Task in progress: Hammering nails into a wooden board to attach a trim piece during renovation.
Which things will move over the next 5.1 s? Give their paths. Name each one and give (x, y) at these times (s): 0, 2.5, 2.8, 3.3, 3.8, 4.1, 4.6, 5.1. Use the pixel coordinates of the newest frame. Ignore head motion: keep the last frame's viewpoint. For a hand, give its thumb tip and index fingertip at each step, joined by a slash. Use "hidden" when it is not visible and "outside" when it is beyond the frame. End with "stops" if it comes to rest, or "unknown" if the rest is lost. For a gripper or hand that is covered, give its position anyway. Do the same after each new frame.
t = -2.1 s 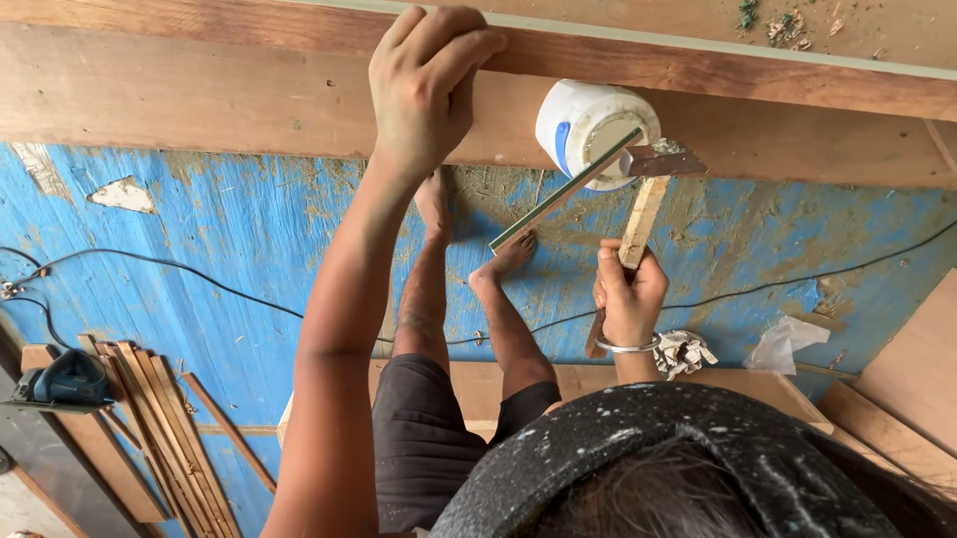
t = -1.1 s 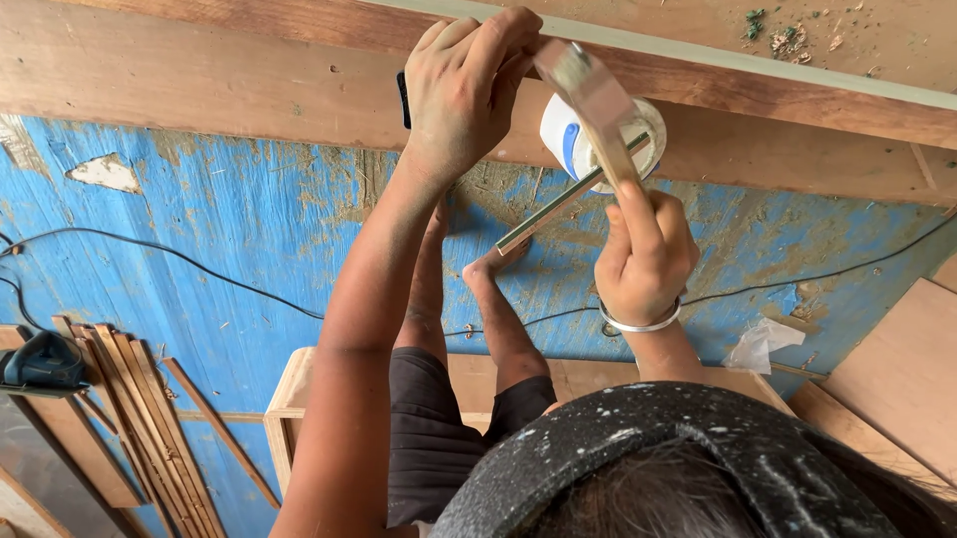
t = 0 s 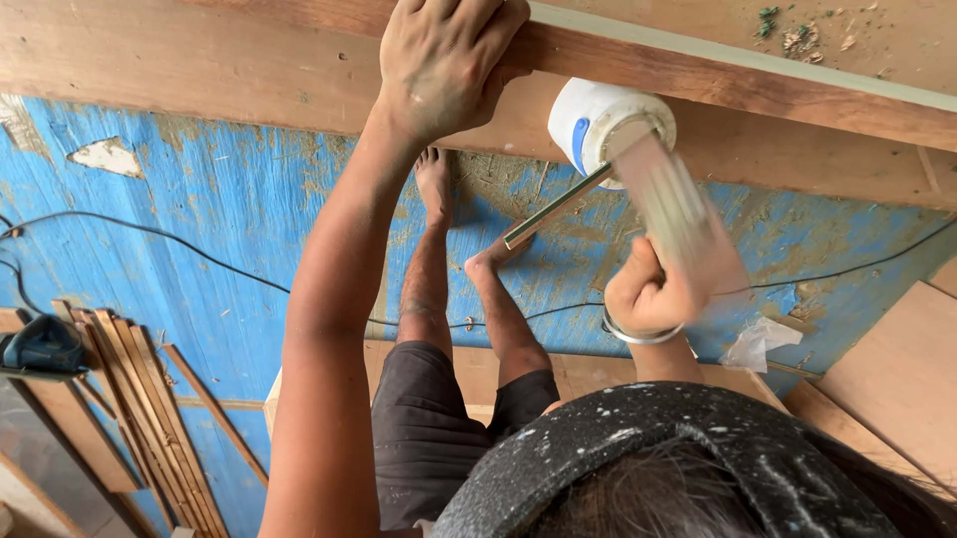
hammer with wooden handle: (670, 224) (688, 96) (691, 18) (653, 44) (657, 7) (685, 10) outside outside
left hand: (511, 64)/(510, 13) (506, 63)/(506, 26) (511, 88)/(502, 50) (454, 134)/(447, 105) (482, 238)/(498, 232) (425, 132)/(437, 101) outside outside
right hand: (639, 228)/(647, 211) (695, 110)/(739, 60) (686, 33)/outside (683, 66)/(689, 43) (713, 41)/(708, 9) (740, 41)/(745, 15) (756, 22)/outside outside

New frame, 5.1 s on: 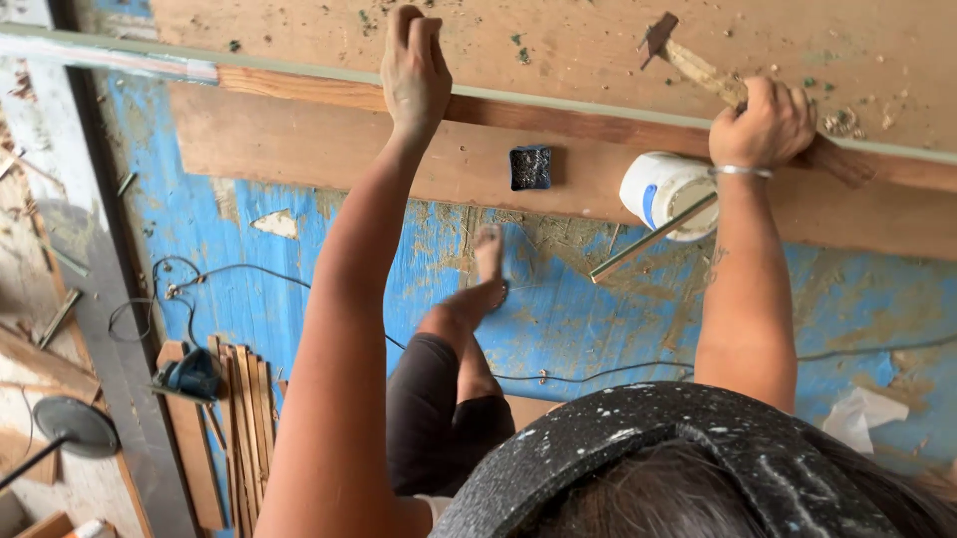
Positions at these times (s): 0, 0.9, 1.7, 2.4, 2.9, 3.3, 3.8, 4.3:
hammer with wooden handle: (718, 85) (680, 88) (594, 127) (471, 199) (475, 183) (473, 193) (485, 184) (487, 193)
left hand: (431, 27)/(432, 25) (401, 105)/(400, 100) (412, 87)/(409, 80) (423, 93)/(419, 86) (427, 97)/(422, 89) (430, 96)/(423, 87) (430, 116)/(430, 62) (426, 100)/(422, 69)
right hand: (753, 111)/(747, 94) (704, 114)/(700, 90) (580, 134)/(592, 151) (455, 225)/(468, 210) (463, 211)/(472, 191) (462, 213)/(470, 192) (474, 208)/(486, 191) (469, 221)/(487, 205)

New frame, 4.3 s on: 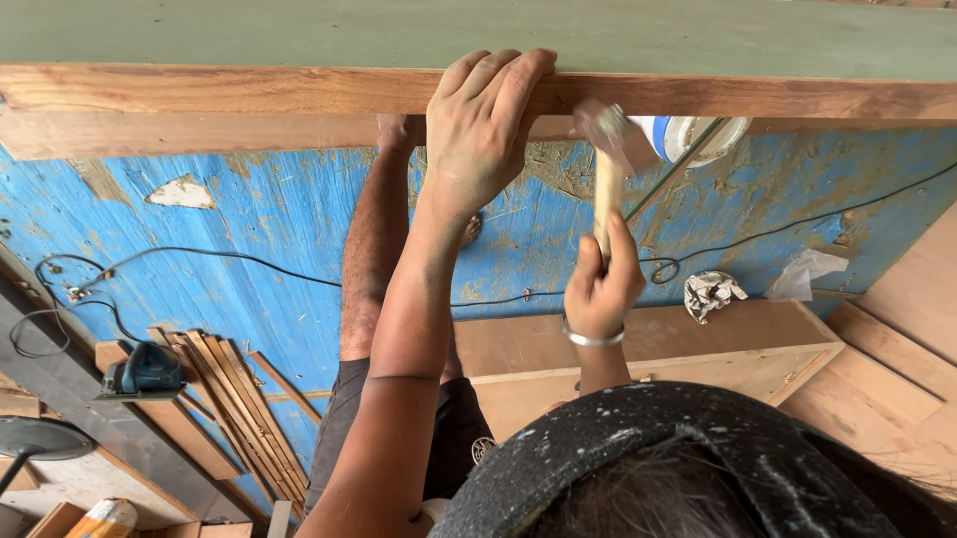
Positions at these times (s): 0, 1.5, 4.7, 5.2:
left hand: (534, 88)/(544, 47) (547, 99)/(554, 69) (535, 59)/(533, 61) (547, 100)/(546, 99)

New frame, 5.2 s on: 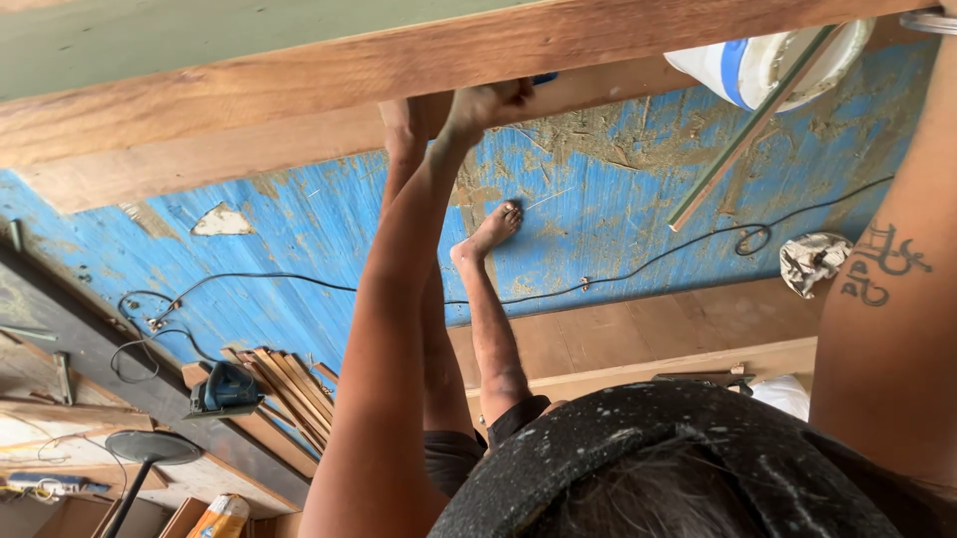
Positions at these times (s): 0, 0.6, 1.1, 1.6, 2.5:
left hand: (526, 92)/(524, 91) (446, 263)/(445, 235) (127, 136)/(70, 109) (96, 137)/(72, 131) (113, 132)/(79, 130)

